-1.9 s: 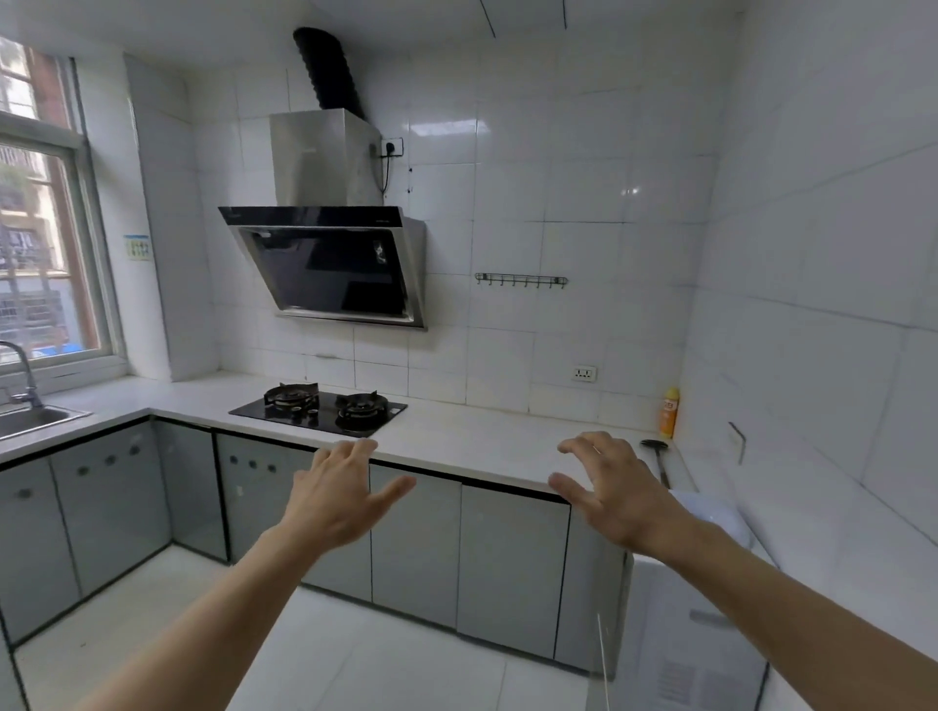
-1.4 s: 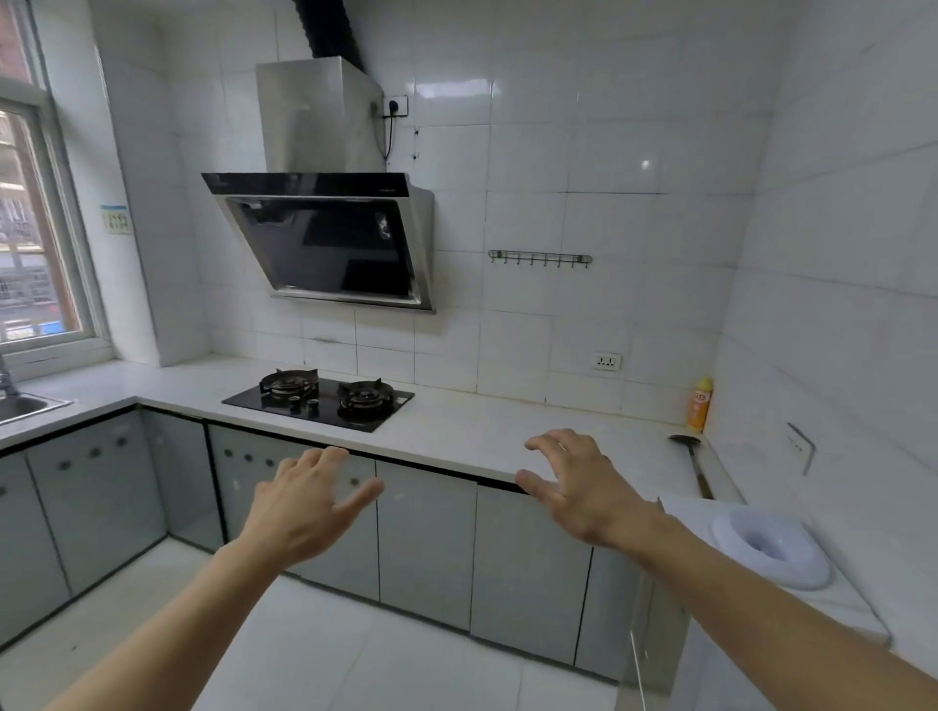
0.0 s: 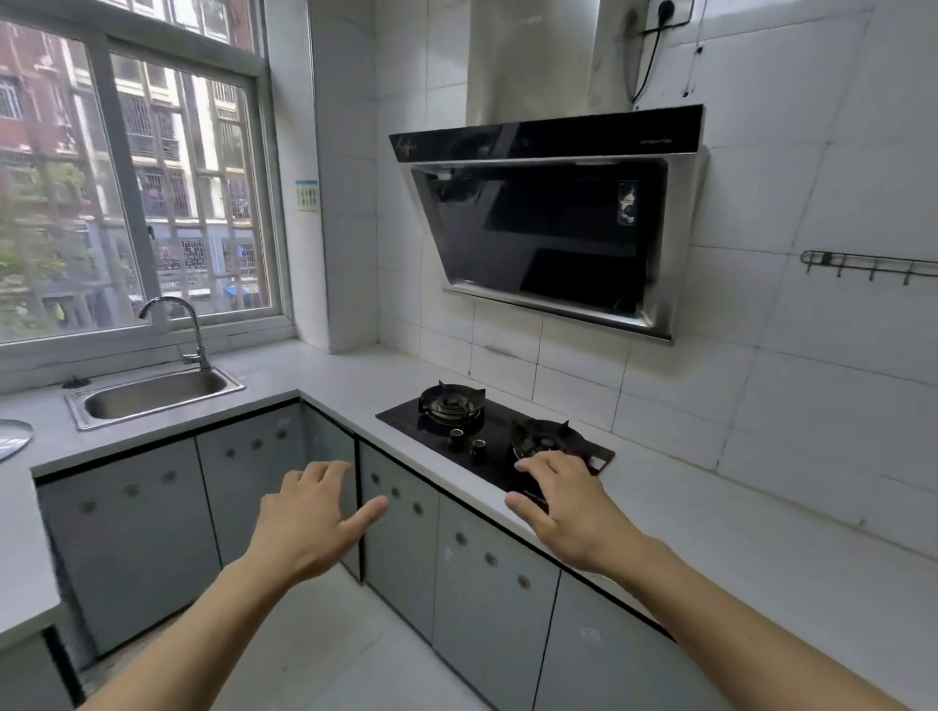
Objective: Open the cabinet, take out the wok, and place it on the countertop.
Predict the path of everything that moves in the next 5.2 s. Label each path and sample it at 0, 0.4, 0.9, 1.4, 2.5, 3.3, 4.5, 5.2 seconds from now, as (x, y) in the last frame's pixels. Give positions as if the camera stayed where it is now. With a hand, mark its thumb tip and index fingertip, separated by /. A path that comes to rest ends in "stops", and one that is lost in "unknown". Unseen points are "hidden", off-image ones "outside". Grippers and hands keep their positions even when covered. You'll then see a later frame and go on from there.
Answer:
grey cabinet door: (333, 447) (333, 447) (333, 447) (333, 447) (333, 447) (323, 436) (324, 446) (308, 438)
left hand: (385, 495)/(351, 459) (383, 440)/(352, 422) (360, 398)/(337, 385) (326, 366)/(312, 358) (331, 381)/(324, 377) (338, 396)/(329, 407) (332, 420)/(340, 429) (309, 435)/(305, 433)
right hand: (510, 489)/(516, 457) (472, 429)/(477, 412) (431, 384)/(436, 373) (370, 354)/(382, 349) (356, 380)/(369, 381) (354, 414)/(364, 405) (367, 431)/(365, 420) (337, 418)/(343, 410)

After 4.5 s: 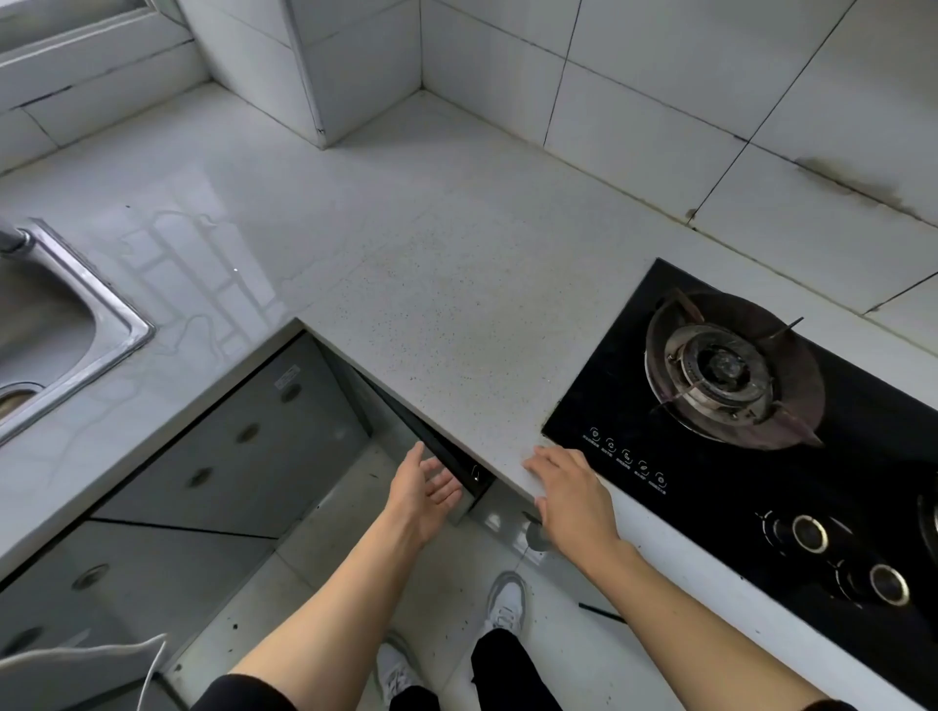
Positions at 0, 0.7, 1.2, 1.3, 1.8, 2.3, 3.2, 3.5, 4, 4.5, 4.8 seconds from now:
grey cabinet door: (396, 430) (367, 433) (344, 414) (342, 414) (315, 456) (279, 459) (253, 459) (251, 458) (246, 458) (215, 463) (215, 463)
left hand: (428, 446)/(454, 462) (393, 521)/(375, 505) (337, 556)/(334, 492) (326, 566)/(323, 498) (233, 588)/(249, 514) (155, 581)/(172, 509) (182, 541)/(158, 492) (178, 526)/(141, 472) (191, 517)/(159, 471) (274, 515)/(261, 462) (301, 519)/(298, 467)
right hand: (544, 504)/(526, 461) (459, 482)/(462, 438) (430, 465)/(430, 412) (429, 466)/(430, 411) (422, 467)/(429, 417) (412, 464)/(427, 422) (408, 472)/(422, 419) (410, 477)/(426, 421) (421, 475)/(431, 410) (433, 495)/(443, 438) (445, 522)/(459, 461)

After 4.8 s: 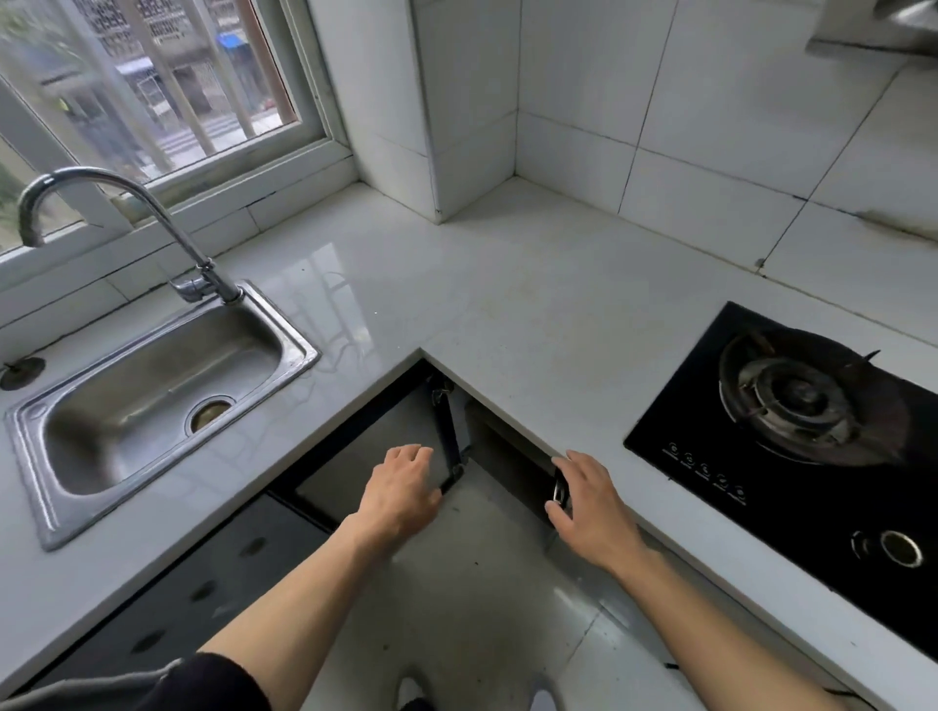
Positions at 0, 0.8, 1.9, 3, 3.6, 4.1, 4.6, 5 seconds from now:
black wok: hidden hidden (536, 414) (512, 442) (503, 453) (500, 462) (467, 476) (425, 513)
left hand: (435, 487)/(431, 451) (456, 457)/(467, 430) (501, 452)/(505, 429) (486, 459)/(491, 449) (477, 467)/(478, 462) (476, 474)/(476, 470) (445, 500)/(443, 496) (403, 558)/(400, 548)
right hand: (546, 498)/(557, 453) (500, 502)/(518, 463) (552, 478)/(559, 453) (536, 531)/(537, 492) (539, 540)/(531, 513) (547, 548)/(534, 522) (542, 577)/(519, 542) (532, 637)/(500, 600)

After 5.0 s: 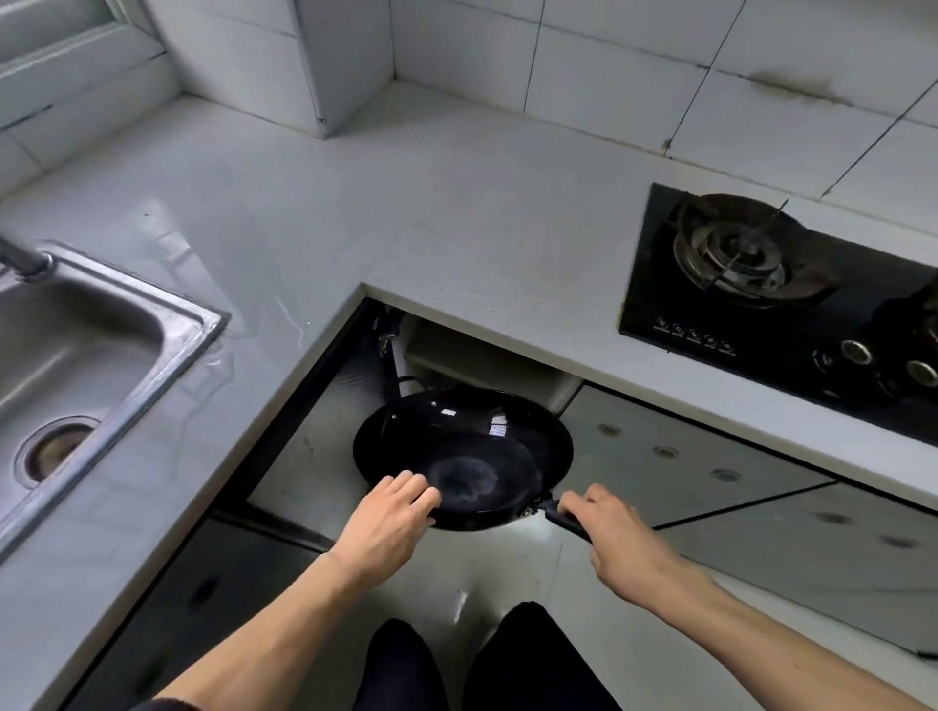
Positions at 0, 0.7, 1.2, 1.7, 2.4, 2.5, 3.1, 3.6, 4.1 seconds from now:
black wok: (463, 457) (587, 545) (449, 609) (225, 488) (315, 166) (318, 160) (306, 144) (311, 144) (311, 164)
left hand: (429, 525)/(424, 514) (566, 656)/(552, 665) outside (232, 705)/(212, 703) (315, 251)/(308, 242) (308, 243)/(307, 230) (289, 204)/(283, 190) (290, 198)/(283, 181) (308, 241)/(302, 224)
right hand: (617, 542)/(570, 520) (840, 588)/(780, 582) (796, 603)/(732, 613) (644, 499)/(545, 500) (533, 196)/(477, 181) (528, 188)/(469, 173) (475, 174)/(425, 159) (463, 178)/(419, 161) (468, 204)/(427, 185)

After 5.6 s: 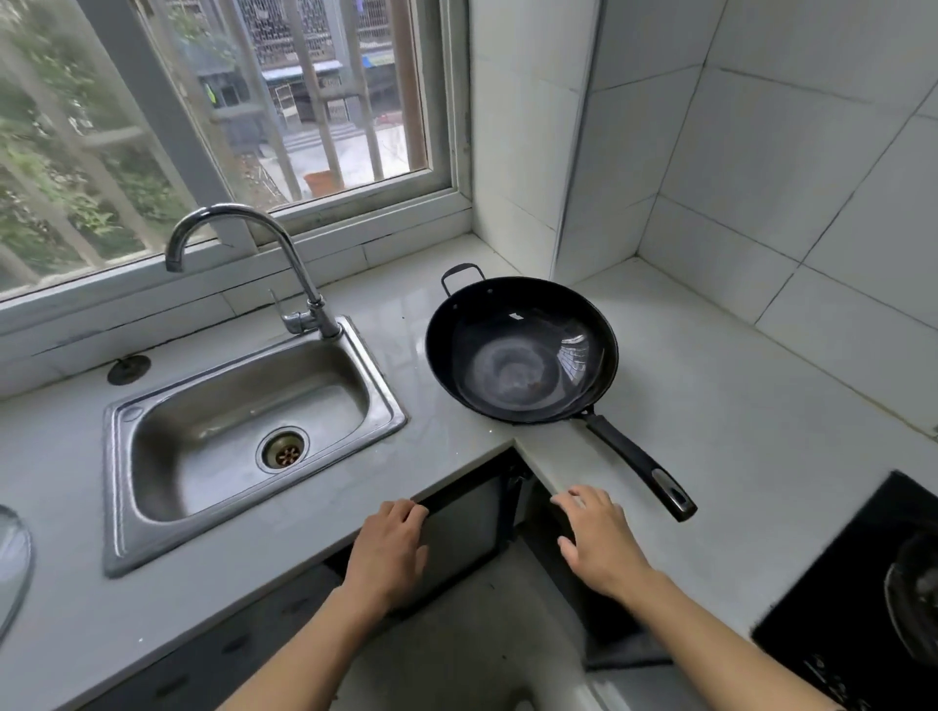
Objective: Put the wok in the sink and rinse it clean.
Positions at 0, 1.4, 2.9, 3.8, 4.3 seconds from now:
grey cabinet door: (457, 531) (470, 558) (560, 568) (554, 549) (555, 550)
left hand: (421, 566)/(423, 530) (374, 616)/(374, 633) (572, 589)/(614, 637) (607, 563)/(643, 609) (627, 580)/(634, 607)
right hand: (557, 532)/(551, 490) (508, 628)/(510, 584) (695, 648)/(666, 580) (707, 657)/(669, 574) (692, 654)/(670, 579)

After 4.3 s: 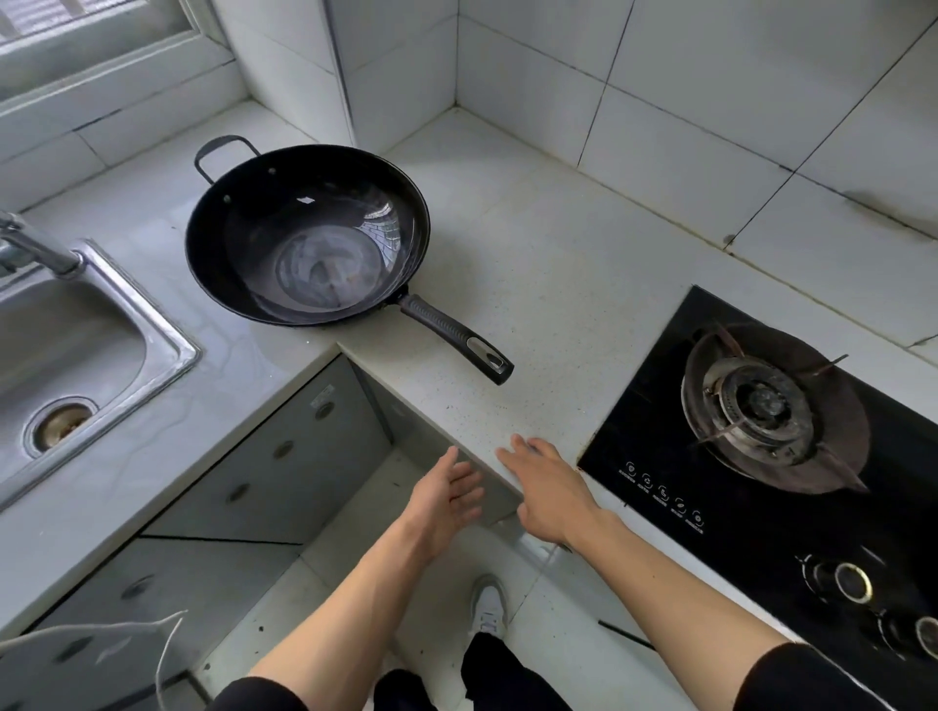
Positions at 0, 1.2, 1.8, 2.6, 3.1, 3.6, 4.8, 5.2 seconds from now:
black wok: (308, 235) (308, 235) (308, 235) (303, 238) (308, 243) (308, 245) (279, 234) (206, 246)
left hand: (461, 452)/(477, 472) (145, 370)/(145, 336) (166, 260)/(162, 237) (139, 182)/(195, 161) (182, 241)/(174, 227) (192, 268)/(188, 260) (173, 267)/(171, 270) (89, 307)/(87, 308)
right hand: (524, 498)/(501, 438) (282, 388)/(289, 315) (353, 296)/(356, 246) (400, 301)/(384, 259) (407, 313)/(397, 281) (417, 317)/(399, 272) (399, 294)/(381, 261) (361, 269)/(331, 239)

